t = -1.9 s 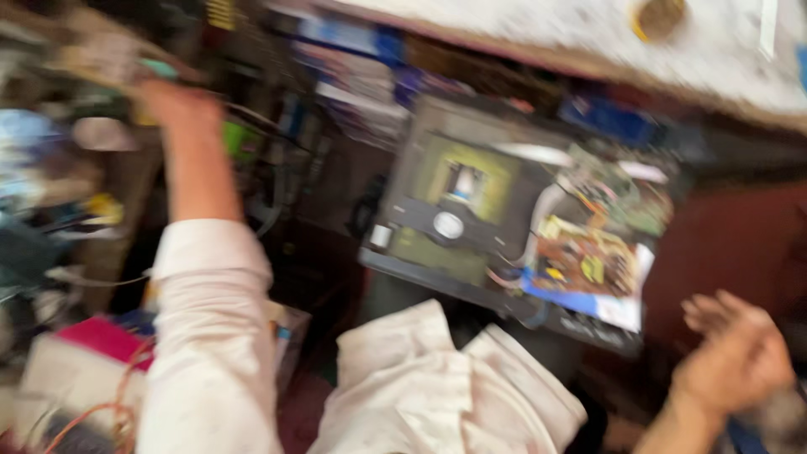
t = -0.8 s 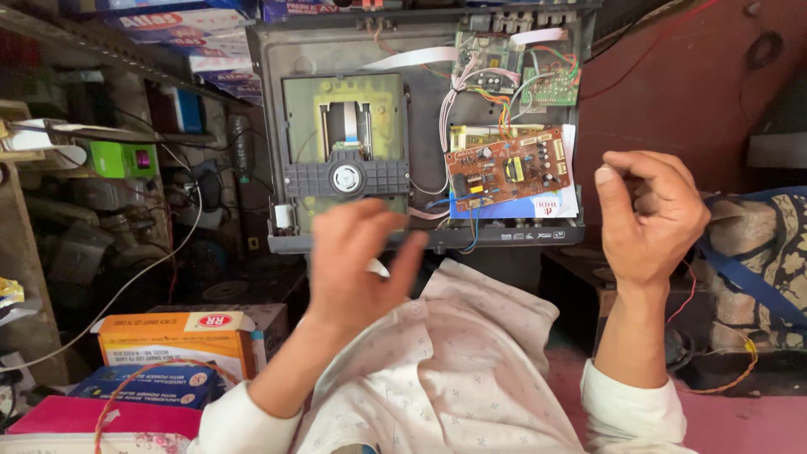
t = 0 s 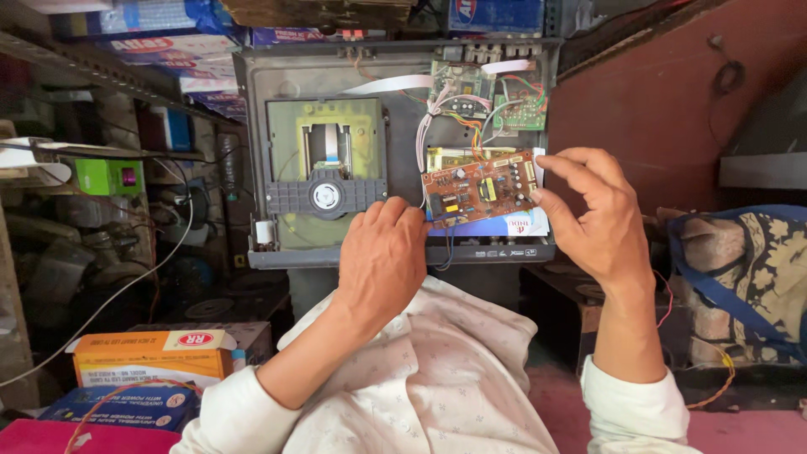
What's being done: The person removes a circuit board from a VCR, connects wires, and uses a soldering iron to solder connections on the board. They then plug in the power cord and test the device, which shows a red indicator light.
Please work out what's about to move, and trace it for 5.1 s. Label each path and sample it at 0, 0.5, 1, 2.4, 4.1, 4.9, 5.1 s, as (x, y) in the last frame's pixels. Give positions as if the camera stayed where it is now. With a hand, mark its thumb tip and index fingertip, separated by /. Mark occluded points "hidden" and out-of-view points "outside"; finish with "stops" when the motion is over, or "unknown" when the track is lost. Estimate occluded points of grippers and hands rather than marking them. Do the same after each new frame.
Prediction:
brown and green circuit board with wires: (482, 188) (469, 192) (484, 188) (451, 181) (387, 170) stops
blue and white printed paper card: (499, 214) (491, 216) (497, 215) (516, 188) hidden hidden hidden
left hand: (425, 227)/(419, 224) (427, 224)/(418, 184) (453, 238)/(437, 167) (433, 225)/(422, 163) (375, 200)/(388, 137) (377, 198)/(382, 139) (374, 197)/(384, 142)
right hand: (535, 195)/(544, 160) (514, 233)/(531, 149) (533, 212)/(538, 144) (555, 177)/(575, 136) outside (458, 111)/(458, 99) (460, 95)/(464, 95)

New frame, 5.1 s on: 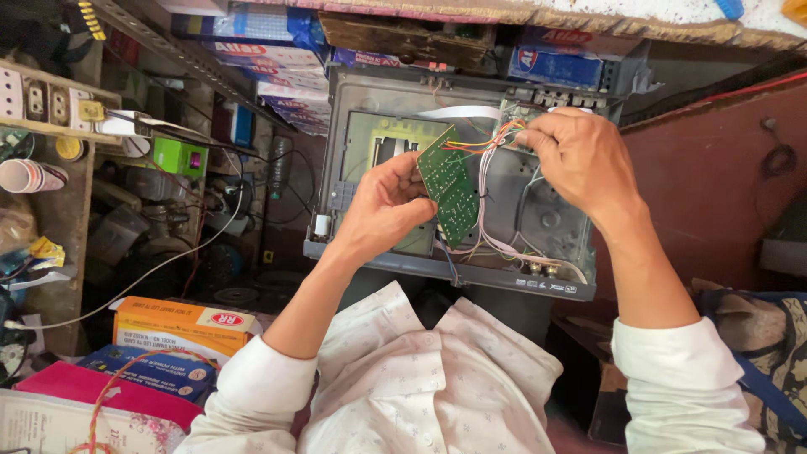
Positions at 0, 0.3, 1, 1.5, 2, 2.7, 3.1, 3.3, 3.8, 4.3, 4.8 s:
left hand: (431, 208)/(450, 161) (429, 208)/(448, 161) (414, 209)/(436, 165) (412, 210)/(434, 169) (413, 211)/(435, 162) (410, 210)/(431, 165) stops
right hand: (525, 133)/(528, 134) (527, 136)/(528, 133) (525, 147)/(530, 134) (523, 150)/(530, 137) (523, 147)/(527, 136) (527, 140)/(521, 137) (517, 151)/(521, 138) (514, 157)/(519, 142) stops

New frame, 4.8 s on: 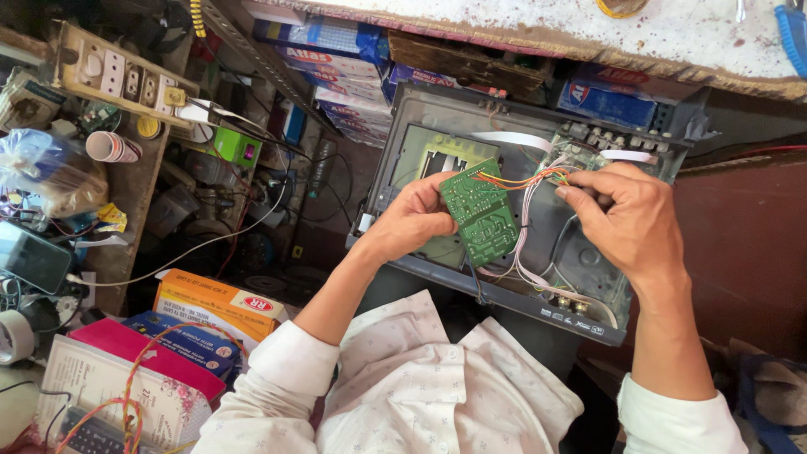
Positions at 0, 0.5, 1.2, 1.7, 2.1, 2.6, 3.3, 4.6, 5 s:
right hand: (564, 192)/(570, 176) (565, 193)/(570, 176) (575, 187)/(574, 169) (533, 183)/(532, 165) (525, 185)/(520, 168) (590, 183)/(590, 169) (569, 176)/(568, 165) (563, 190)/(567, 173) (563, 191)/(568, 174)

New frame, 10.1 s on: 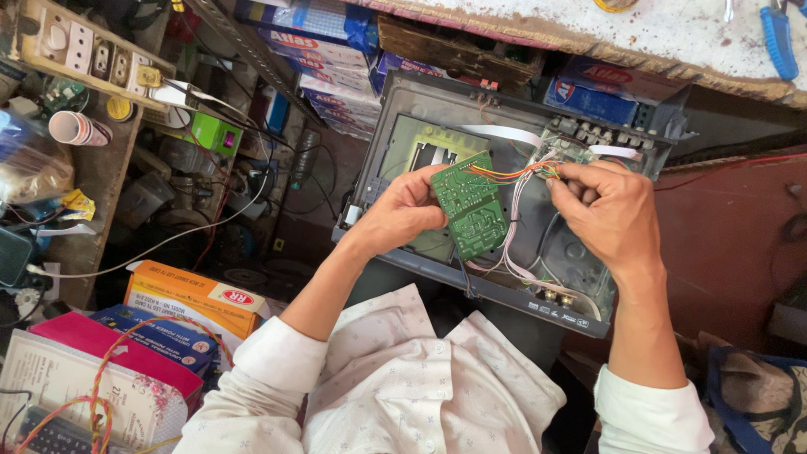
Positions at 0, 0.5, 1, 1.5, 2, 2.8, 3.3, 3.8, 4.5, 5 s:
left hand: (444, 220)/(472, 183) (443, 222)/(472, 182) (444, 220)/(472, 184) (442, 220)/(469, 181) (442, 220)/(470, 182) (443, 220)/(470, 182) (441, 220)/(469, 182) (444, 216)/(477, 177) (445, 209)/(460, 162) (445, 208)/(450, 169)

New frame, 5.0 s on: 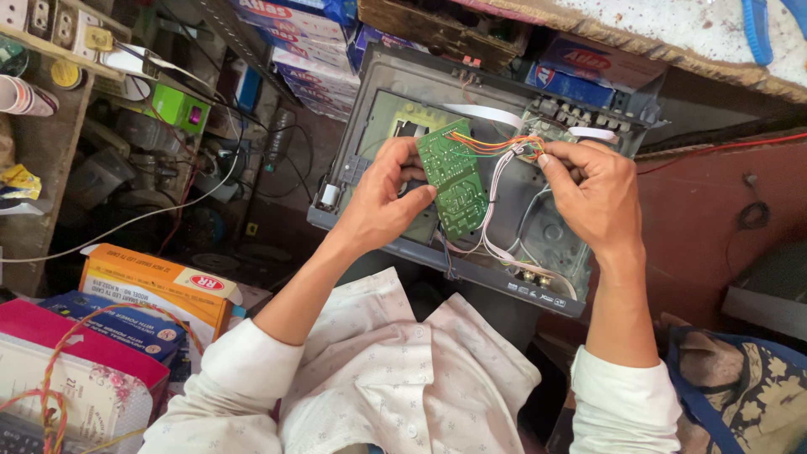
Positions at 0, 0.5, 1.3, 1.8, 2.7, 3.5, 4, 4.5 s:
brown and green circuit board with wires: (453, 178) (454, 179) (455, 178) (456, 181) (542, 202) (463, 181) (469, 187) (469, 187)
left hand: (430, 190)/(434, 149) (432, 191)/(435, 148) (433, 193)/(432, 143) (430, 183)/(426, 165) (536, 249)/(551, 218) (453, 180)/(449, 167) (316, 112)/(308, 104) outside
right hand: (545, 156)/(543, 145) (542, 163)/(542, 147) (538, 166)/(543, 142) (541, 157)/(547, 139) (621, 211)/(627, 201) (615, 196)/(620, 190) (575, 188)/(581, 179) (436, 183)/(435, 165)

